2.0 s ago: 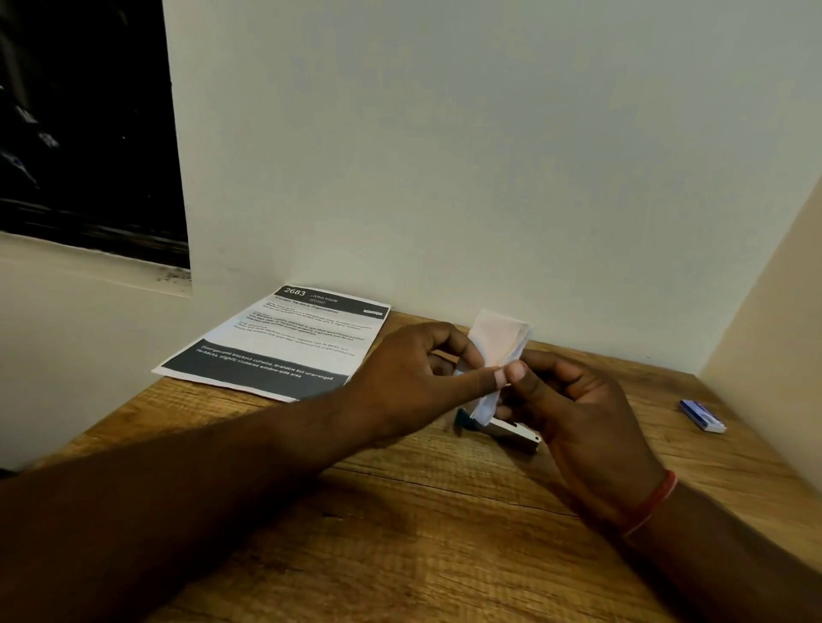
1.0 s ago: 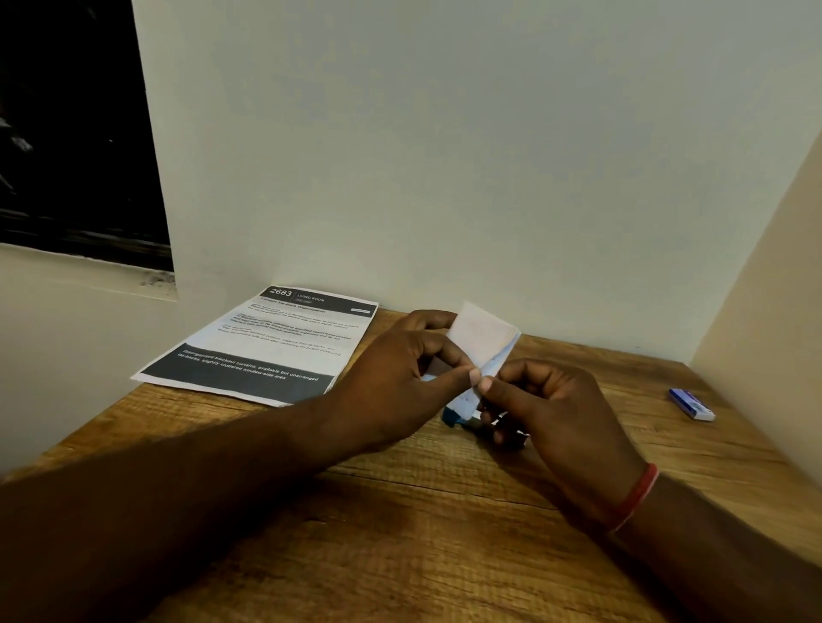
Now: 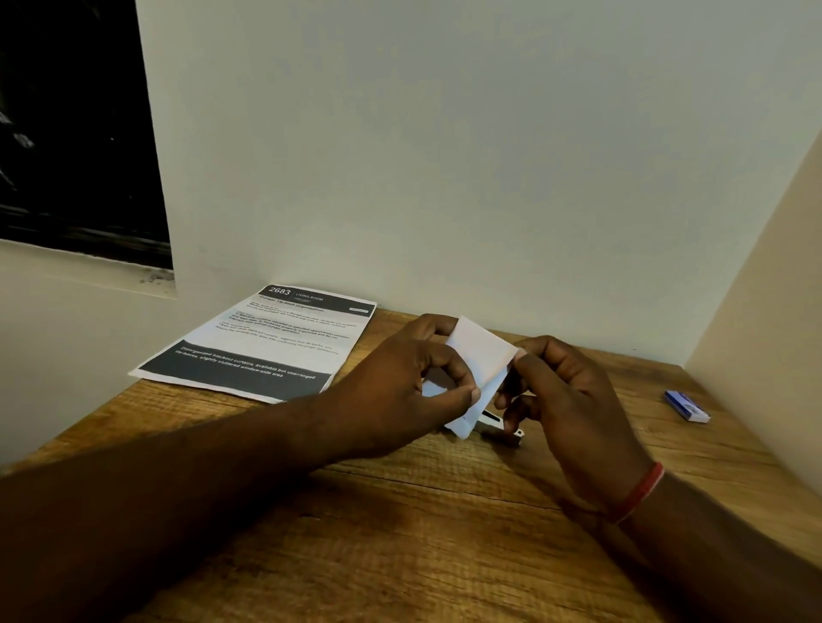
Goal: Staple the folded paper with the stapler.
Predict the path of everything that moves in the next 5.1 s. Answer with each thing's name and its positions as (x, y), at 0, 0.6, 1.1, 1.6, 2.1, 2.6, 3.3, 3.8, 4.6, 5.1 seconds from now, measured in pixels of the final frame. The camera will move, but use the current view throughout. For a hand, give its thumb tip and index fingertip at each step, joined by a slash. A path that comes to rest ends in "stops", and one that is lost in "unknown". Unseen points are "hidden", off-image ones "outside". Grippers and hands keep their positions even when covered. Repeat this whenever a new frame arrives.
folded white paper: (474, 365) (474, 343) (473, 351) (482, 357) (476, 342) (450, 305) (465, 313) (473, 318) stops
small blue and metal stapler: (491, 425) (491, 425) (491, 425) (491, 425) (491, 425) (482, 401) (474, 389) (476, 383) (480, 382) (486, 381)
left hand: (473, 388)/(470, 393) (472, 373)/(442, 315) (469, 396)/(467, 343) (457, 397)/(456, 370) (453, 390)/(456, 357) (436, 349)/(435, 331) (446, 361)/(432, 339) (449, 367)/(436, 346) (450, 363)/(445, 347) (470, 367)/(458, 362)
right hand: (521, 353)/(501, 376) (512, 359)/(504, 360) (524, 347)/(494, 376) (537, 341)/(505, 372) (534, 341)/(499, 363) (472, 403)/(473, 402) (473, 398)/(469, 388) (477, 389)/(473, 377) (482, 392)/(476, 380) (486, 387)/(478, 382)

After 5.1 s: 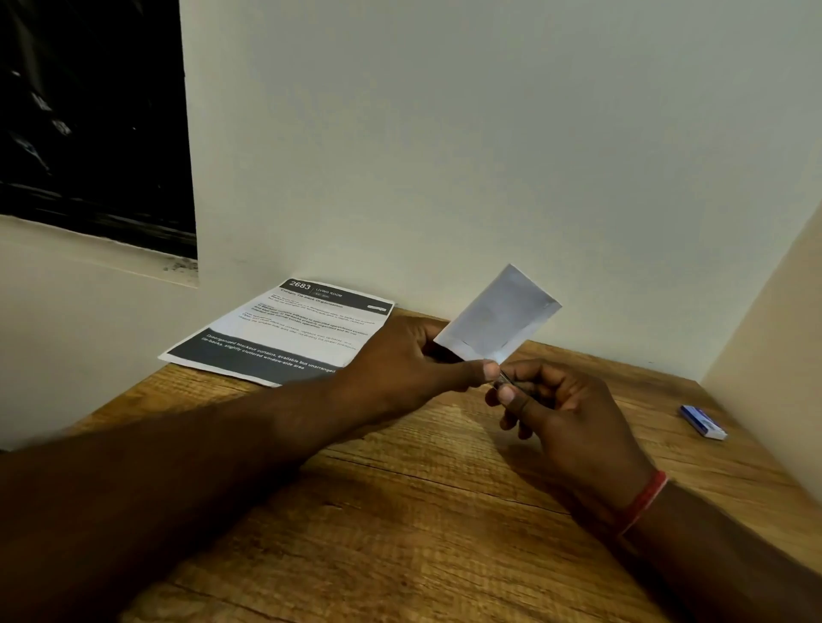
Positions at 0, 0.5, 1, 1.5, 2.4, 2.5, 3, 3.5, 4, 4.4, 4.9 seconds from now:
folded white paper: (498, 317) (498, 319) (464, 306) (486, 329) (488, 339) (490, 339) (497, 343) (502, 347) (500, 348) (498, 351) (507, 359)
small blue and metal stapler: (506, 383) (496, 383) (519, 403) (504, 408) stops
left hand: (490, 368)/(478, 363) (479, 353)/(476, 358) (454, 341)/(455, 338) (471, 375)/(459, 336) (492, 403)/(466, 379) (491, 403)/(470, 382) (488, 381)/(479, 388) (492, 388)/(487, 393) (496, 376)/(491, 376) (493, 373)/(487, 374) (489, 367)/(489, 376)
right hand: (504, 389)/(497, 384) (501, 390)/(491, 386) (508, 409)/(515, 408) (512, 368)/(502, 360) (502, 381)/(493, 380) (505, 380)/(494, 379) (492, 387)/(502, 358) (493, 393)/(514, 353) (482, 396)/(514, 336) (506, 374)/(492, 383) (505, 372)/(493, 391)

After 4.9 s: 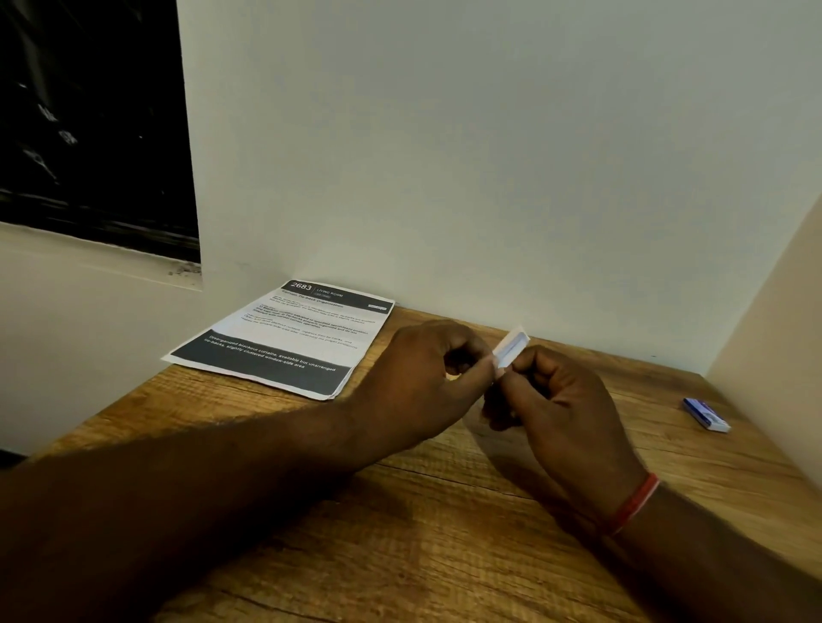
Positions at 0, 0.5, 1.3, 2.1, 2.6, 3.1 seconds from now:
folded white paper: (506, 353) (489, 371) (509, 337) (412, 303) (344, 319) (321, 395)
small blue and metal stapler: (505, 403) (505, 403) (505, 403) (505, 403) (525, 402) (614, 379)
left hand: (489, 362)/(489, 370) (485, 353)/(489, 365) (490, 372)/(488, 362) (398, 321)/(391, 317) (326, 304)/(309, 317) (361, 346)/(361, 340)
right hand: (504, 367)/(493, 386) (502, 376)/(497, 398) (513, 367)/(497, 384) (505, 397)/(522, 377) (511, 402)/(512, 398) (611, 389)/(608, 391)

